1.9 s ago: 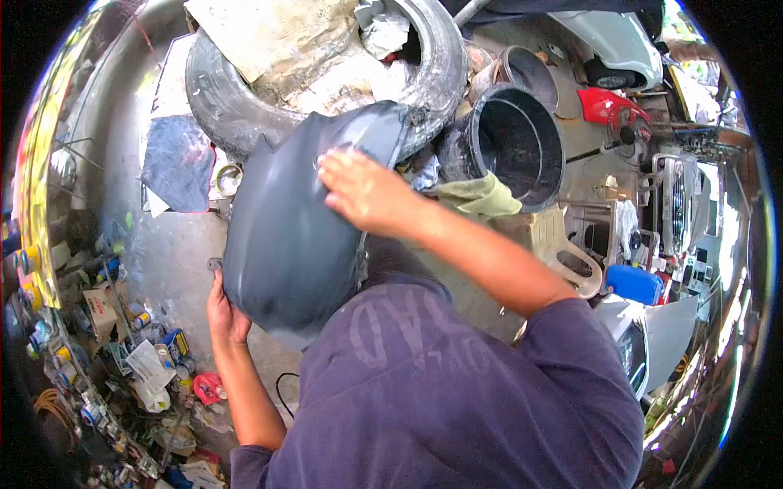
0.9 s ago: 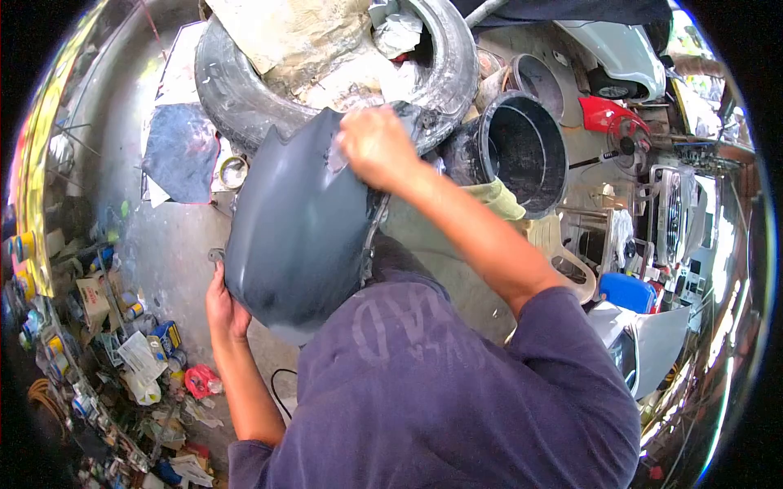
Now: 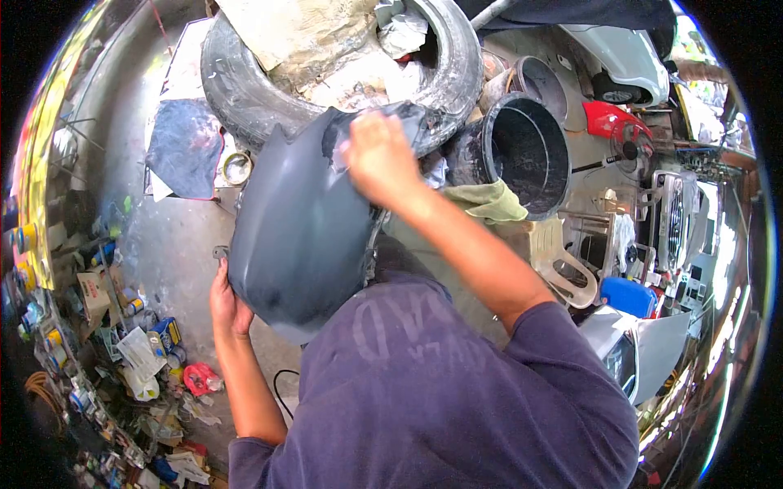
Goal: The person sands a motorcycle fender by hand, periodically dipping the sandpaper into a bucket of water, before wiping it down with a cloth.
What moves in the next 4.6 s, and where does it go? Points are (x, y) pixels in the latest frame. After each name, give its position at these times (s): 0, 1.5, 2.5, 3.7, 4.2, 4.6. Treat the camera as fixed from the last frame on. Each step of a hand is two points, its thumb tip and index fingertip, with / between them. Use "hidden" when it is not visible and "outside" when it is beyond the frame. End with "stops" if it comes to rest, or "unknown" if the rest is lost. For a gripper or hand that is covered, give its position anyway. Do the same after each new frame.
dark sandpaper piece: (367, 119) (358, 137) (375, 135) (348, 157) (395, 106) (396, 122)
right hand: (347, 146)/(361, 124) (333, 182)/(346, 146) (348, 171)/(359, 148) (325, 210)/(334, 170) (360, 145)/(384, 115) (364, 157)/(389, 123)

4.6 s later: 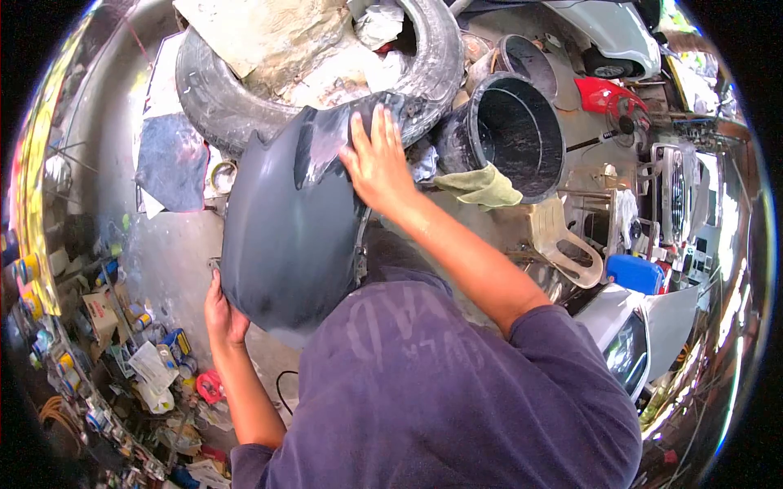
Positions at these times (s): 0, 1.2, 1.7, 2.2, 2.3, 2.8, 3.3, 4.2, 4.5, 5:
dark grey motorcycle fender: (297, 222) (297, 220) (294, 219) (289, 215) (289, 215) (280, 188) (288, 174) (283, 179) stops
dark sandpaper piece: (371, 115) (356, 141) (364, 95) (358, 125) (341, 139) (391, 121) (382, 97) (352, 106) (336, 133) (360, 100)
left hand: (214, 268)/(238, 254) (215, 273)/(238, 260) (216, 276)/(239, 262) (214, 274)/(236, 258) (212, 275)/(234, 260) (188, 207)/(212, 204) (202, 209)/(226, 208) (197, 221)/(223, 218) stops
right hand: (341, 154)/(364, 117) (340, 173)/(363, 139) (334, 123)/(362, 97) (316, 167)/(344, 129) (318, 181)/(345, 141) (362, 156)/(391, 127) (351, 113)/(386, 99) (316, 132)/(356, 108) (306, 161)/(346, 130) (332, 119)/(370, 99)

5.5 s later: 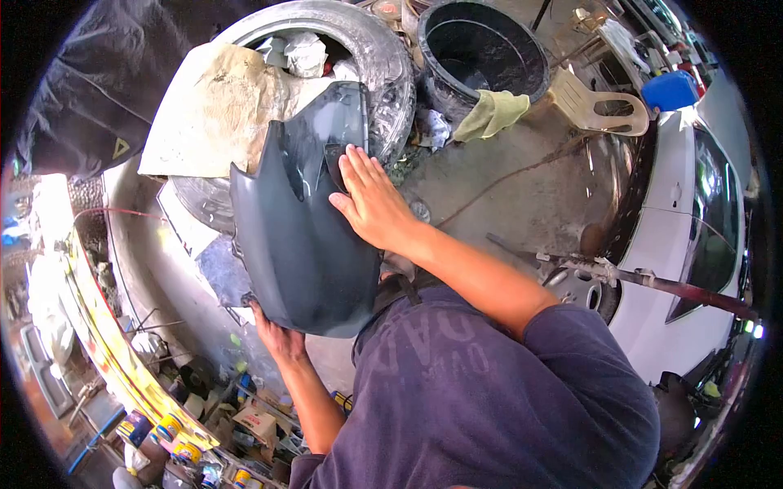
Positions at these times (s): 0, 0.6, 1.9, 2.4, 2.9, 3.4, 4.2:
dark grey motorcycle fender: (308, 220) (305, 198) (308, 198) (310, 195) (309, 203) (312, 203) (325, 211)
dark sandpaper piece: (353, 132) (368, 139) (377, 87) (348, 148) (377, 86) (347, 117) (439, 164)
left hand: (252, 303)/(266, 281) (234, 242)/(255, 232) (237, 244)/(256, 239) (239, 245)/(258, 239) (238, 247)/(257, 236) (241, 252)/(260, 239) (250, 261)/(271, 242)

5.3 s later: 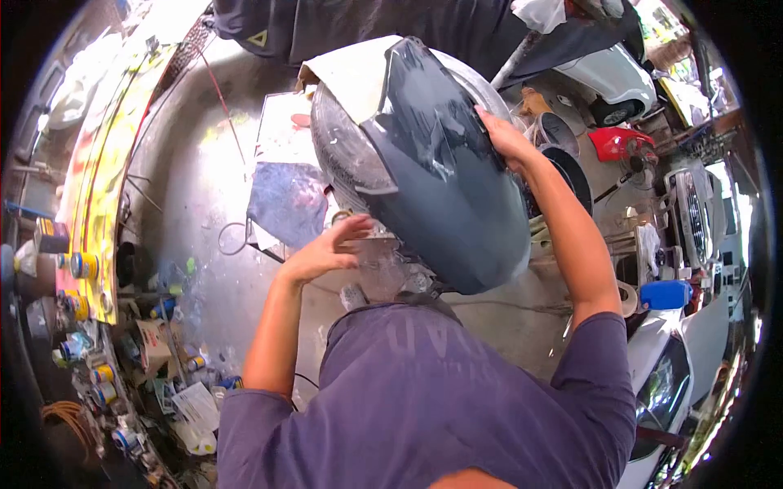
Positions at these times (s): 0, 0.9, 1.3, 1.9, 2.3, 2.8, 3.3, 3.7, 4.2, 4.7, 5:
dark grey motorcycle fender: (447, 171) (398, 189) (409, 189) (405, 207) (418, 196) (414, 199) (407, 216) (414, 214) (408, 208) (408, 207) (402, 208)
dark sandpaper piece: hidden (554, 137) (533, 169) (514, 197) (574, 177) (588, 151) hidden hidden hidden hidden hidden
dark sandpaper piece: hidden hidden (550, 141) (550, 141) (550, 141) (550, 141) (551, 143) (551, 144) (606, 175) (520, 251) (475, 202)
left hand: (360, 259)/(367, 218) (391, 265)/(396, 242) (411, 260)/(412, 237) (419, 273)/(409, 247) (425, 255)/(408, 239) (427, 261)/(412, 247) (444, 265)/(412, 255) (435, 267)/(417, 255) (415, 264)/(410, 255) (423, 254)/(419, 252) (418, 256)/(415, 254)
right hand: (478, 106)/(465, 121) (565, 130)/(552, 128) (545, 189)/(543, 193) (519, 203)/(516, 203) (585, 179)/(576, 172) (597, 155)/(594, 149) (530, 161)/(530, 158) (551, 143)/(549, 138) (613, 173)/(607, 160) (521, 250)/(516, 244) (470, 224)/(473, 200)

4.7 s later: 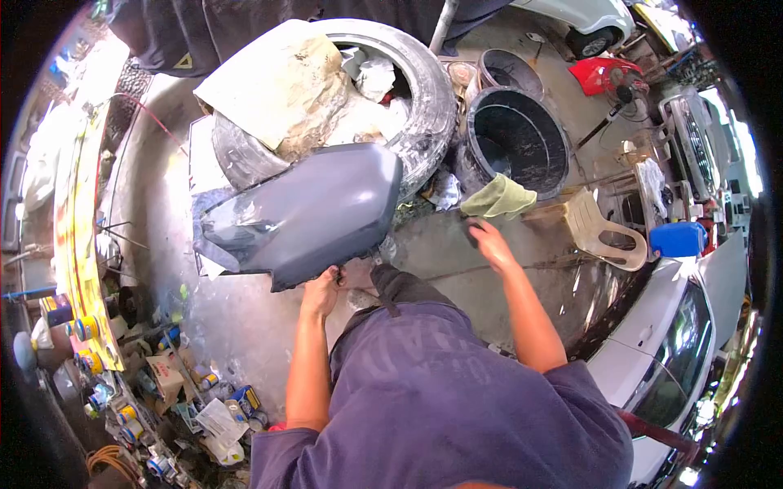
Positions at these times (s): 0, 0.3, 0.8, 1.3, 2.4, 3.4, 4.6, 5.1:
dark grey motorcycle fender: (308, 218) (306, 218) (301, 220) (300, 221) (304, 221) (315, 217) (298, 225) (289, 223)
dark sandpaper piece: (472, 230) (378, 194) (374, 161) (377, 164) (387, 157) (391, 170) (363, 161) (354, 171)
left hand: (333, 267)/(333, 263) (334, 268)/(334, 263) (337, 271)/(339, 267) (337, 271)/(341, 271) (339, 270)/(340, 264) (343, 270)/(348, 262) (345, 272)/(344, 270) (268, 290)/(271, 268)
right hand: (471, 230)/(468, 221) (377, 223)/(375, 192) (361, 186)/(375, 155) (367, 183)/(380, 156) (370, 177)/(388, 153) (376, 180)/(398, 163) (346, 193)/(360, 163) (342, 202)/(354, 170)

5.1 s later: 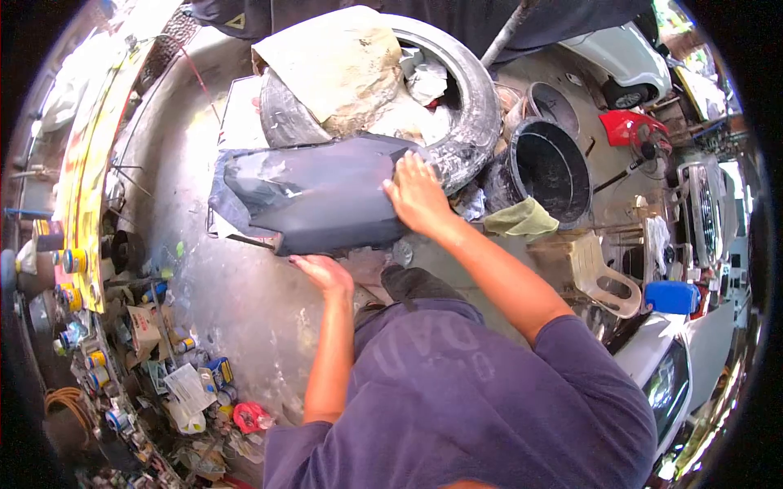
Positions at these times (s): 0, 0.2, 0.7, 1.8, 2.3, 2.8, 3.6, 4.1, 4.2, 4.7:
dark sandpaper piece: (405, 160) (399, 173) (420, 165) (410, 143) (416, 147) (415, 166) (434, 166) (431, 158) (429, 158) (438, 171)
left hand: (288, 258)/(294, 237) (272, 248)/(282, 232) (277, 247)/(284, 231) (279, 247)/(285, 227) (280, 248)/(286, 227) (286, 251)/(290, 229) (283, 243)/(291, 224) stops
right hand: (387, 186)/(403, 160) (392, 214)/(395, 183) (419, 198)/(412, 169) (407, 169)/(401, 146) (410, 174)/(410, 148) (409, 208)/(409, 173) (431, 173)/(430, 161) (428, 165)/(427, 153) (425, 169)/(425, 154) (433, 186)/(433, 168)

